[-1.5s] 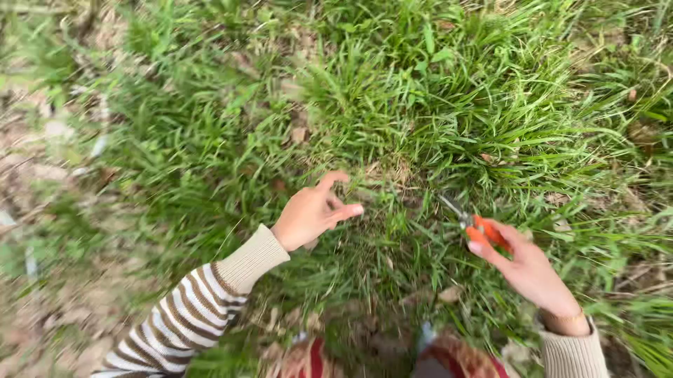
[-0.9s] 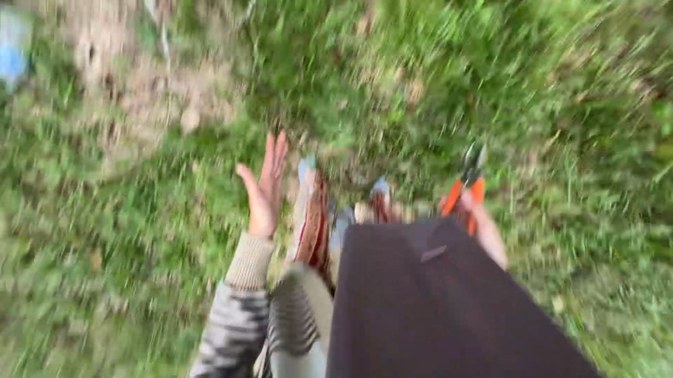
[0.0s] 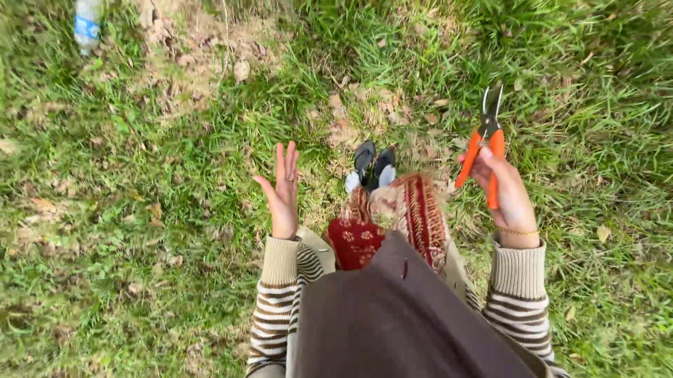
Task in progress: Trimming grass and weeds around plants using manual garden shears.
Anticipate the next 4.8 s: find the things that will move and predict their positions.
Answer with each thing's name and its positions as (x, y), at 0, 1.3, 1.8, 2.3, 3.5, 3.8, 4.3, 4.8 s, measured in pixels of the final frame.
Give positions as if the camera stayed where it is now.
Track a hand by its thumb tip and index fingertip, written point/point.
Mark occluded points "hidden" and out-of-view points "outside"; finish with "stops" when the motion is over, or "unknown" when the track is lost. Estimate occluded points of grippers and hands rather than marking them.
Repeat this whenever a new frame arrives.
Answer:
orange-handled garden shears: (487, 136) (420, 334) (414, 263) hidden (115, 359) (22, 345) outside outside
left hand: (255, 180)/(280, 142) (165, 374)/(211, 308) outside/(180, 360) outside outside outside outside outside
right hand: (486, 152)/(466, 149) (427, 349)/(406, 318) (423, 274)/(401, 259) unknown

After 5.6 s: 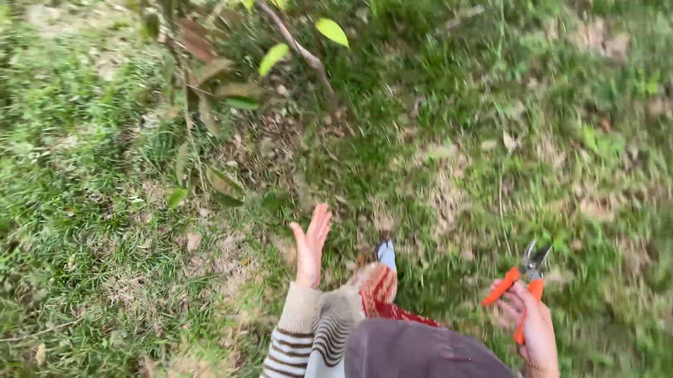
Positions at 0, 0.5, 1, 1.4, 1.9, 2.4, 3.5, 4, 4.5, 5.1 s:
orange-handled garden shears: (525, 279) (516, 180) (467, 152) (427, 155) (420, 158) (405, 160) (387, 167) (396, 162) (382, 168) (404, 152)
left hand: (291, 226)/(320, 204) (281, 190)/(299, 172) (319, 201)/(330, 183) (354, 144)/(359, 140) (383, 142)/(385, 138) (393, 183)/(390, 182) (377, 161)/(377, 159) (366, 161)/(367, 159) (357, 143)/(360, 143) (381, 154)/(373, 141)
right hand: (518, 285)/(503, 280) (512, 184)/(497, 189) (466, 157)/(467, 155) (427, 157)/(426, 160) (416, 161)/(421, 159) (403, 166)/(413, 159) (383, 172)/(389, 161) (395, 167)/(401, 157) (378, 172)/(388, 169) (401, 157)/(412, 150)

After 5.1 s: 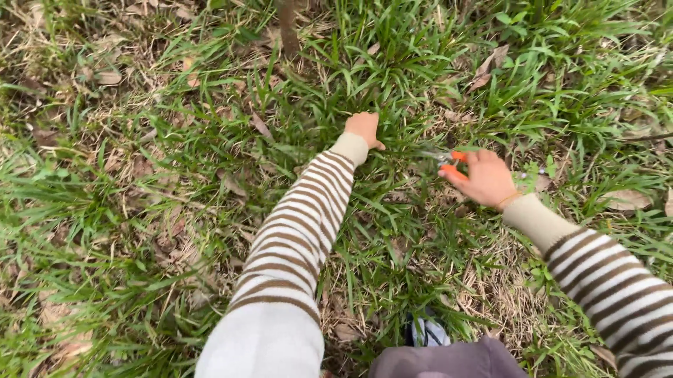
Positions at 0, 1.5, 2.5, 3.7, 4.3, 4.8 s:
orange-handled garden shears: (449, 161) (410, 140) (423, 166) (526, 172) (496, 216) (517, 229)
left hand: (384, 150)/(374, 117) (367, 106)/(361, 96) (370, 152)/(371, 144) (406, 219)/(409, 208) (429, 219)/(431, 215) (392, 207)/(394, 203)
right hand: (439, 171)/(465, 161) (400, 149)/(422, 143) (418, 174)/(438, 157) (528, 172)/(534, 210) (481, 220)/(513, 222) (506, 241)/(538, 231)

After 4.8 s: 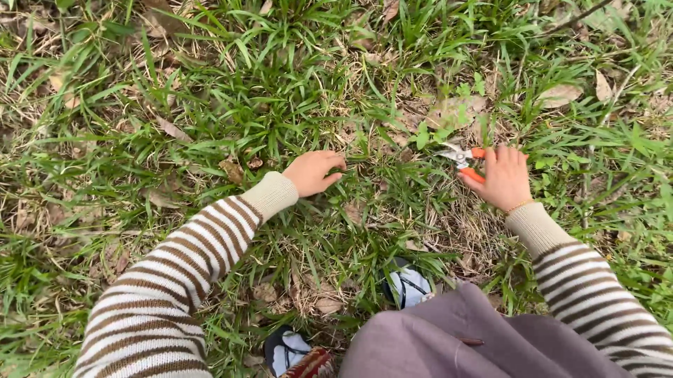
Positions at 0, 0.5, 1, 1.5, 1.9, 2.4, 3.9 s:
orange-handled garden shears: (469, 160) (442, 151) (414, 172) (394, 166) (385, 168) (373, 179) (338, 214)
left hand: (340, 176)/(342, 171) (345, 181)/(346, 176) (332, 217)/(366, 166) (333, 165)/(330, 167) (325, 161)/(321, 161) (320, 163)/(317, 161) (275, 230)/(277, 213)
right hand: (461, 175)/(489, 156) (433, 155)/(452, 161) (412, 191)/(431, 159) (391, 179)/(411, 162) (385, 182)/(400, 153) (375, 196)/(389, 167) (344, 232)/(351, 198)

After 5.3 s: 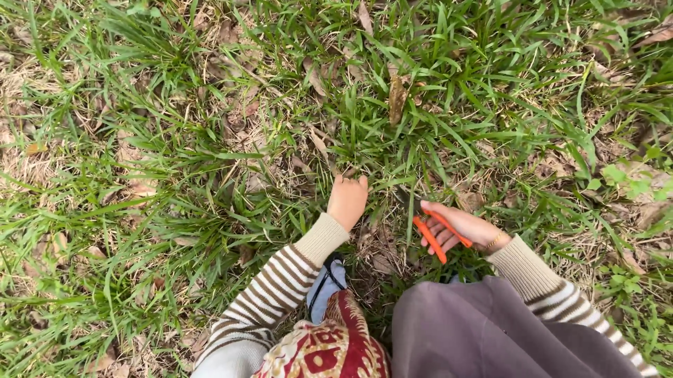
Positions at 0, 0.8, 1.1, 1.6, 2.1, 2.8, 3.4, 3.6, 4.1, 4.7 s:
orange-handled garden shears: (420, 213) (403, 200) (401, 190) (349, 174) (323, 207) (319, 208) (312, 166) (292, 217) (264, 220) (283, 229)
left hand: (363, 195)/(357, 187) (353, 182)/(355, 174) (297, 159)/(277, 114) (322, 205)/(301, 169) (283, 200)/(284, 198) (281, 209)/(284, 204) (233, 181)/(216, 154) (256, 222)/(248, 199) (239, 199)/(240, 200) (254, 233)/(230, 205)
right hand: (421, 198)/(420, 232) (412, 187)/(396, 218) (407, 180)/(398, 207) (340, 163)/(353, 188) (313, 193)/(335, 221) (315, 198)/(331, 221) (313, 161)/(310, 176) (288, 197)/(296, 237) (265, 204)/(264, 240) (268, 215)/(293, 246)

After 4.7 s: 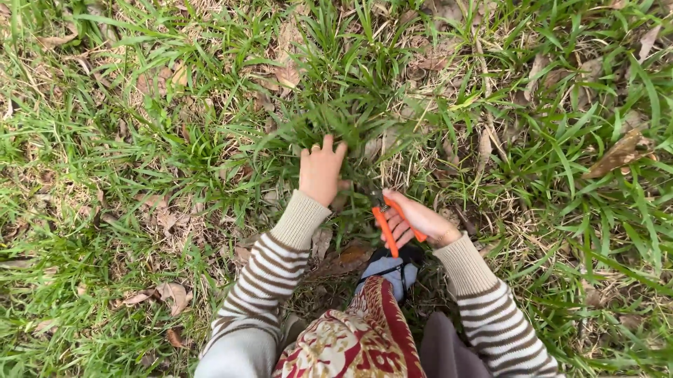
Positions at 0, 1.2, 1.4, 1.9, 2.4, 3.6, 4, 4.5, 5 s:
orange-handled garden shears: (383, 206) (374, 184) (438, 158) (361, 132) (346, 123) (328, 145) (331, 142) (469, 173) (482, 146)
left hand: (345, 186)/(341, 147) (350, 139)/(366, 132) (358, 142)/(367, 141) (319, 114)/(318, 122) (321, 105)/(317, 115) (293, 118)/(299, 127) (278, 110)/(282, 132) (303, 130)/(275, 89) (377, 81)/(378, 80)
right hand: (383, 186)/(377, 225) (381, 160)/(365, 195) (450, 134)/(423, 171) (346, 103)/(363, 151) (344, 97)/(341, 127) (328, 124)/(334, 173) (328, 120)/(332, 147) (473, 167)/(466, 205) (460, 159)/(486, 159)

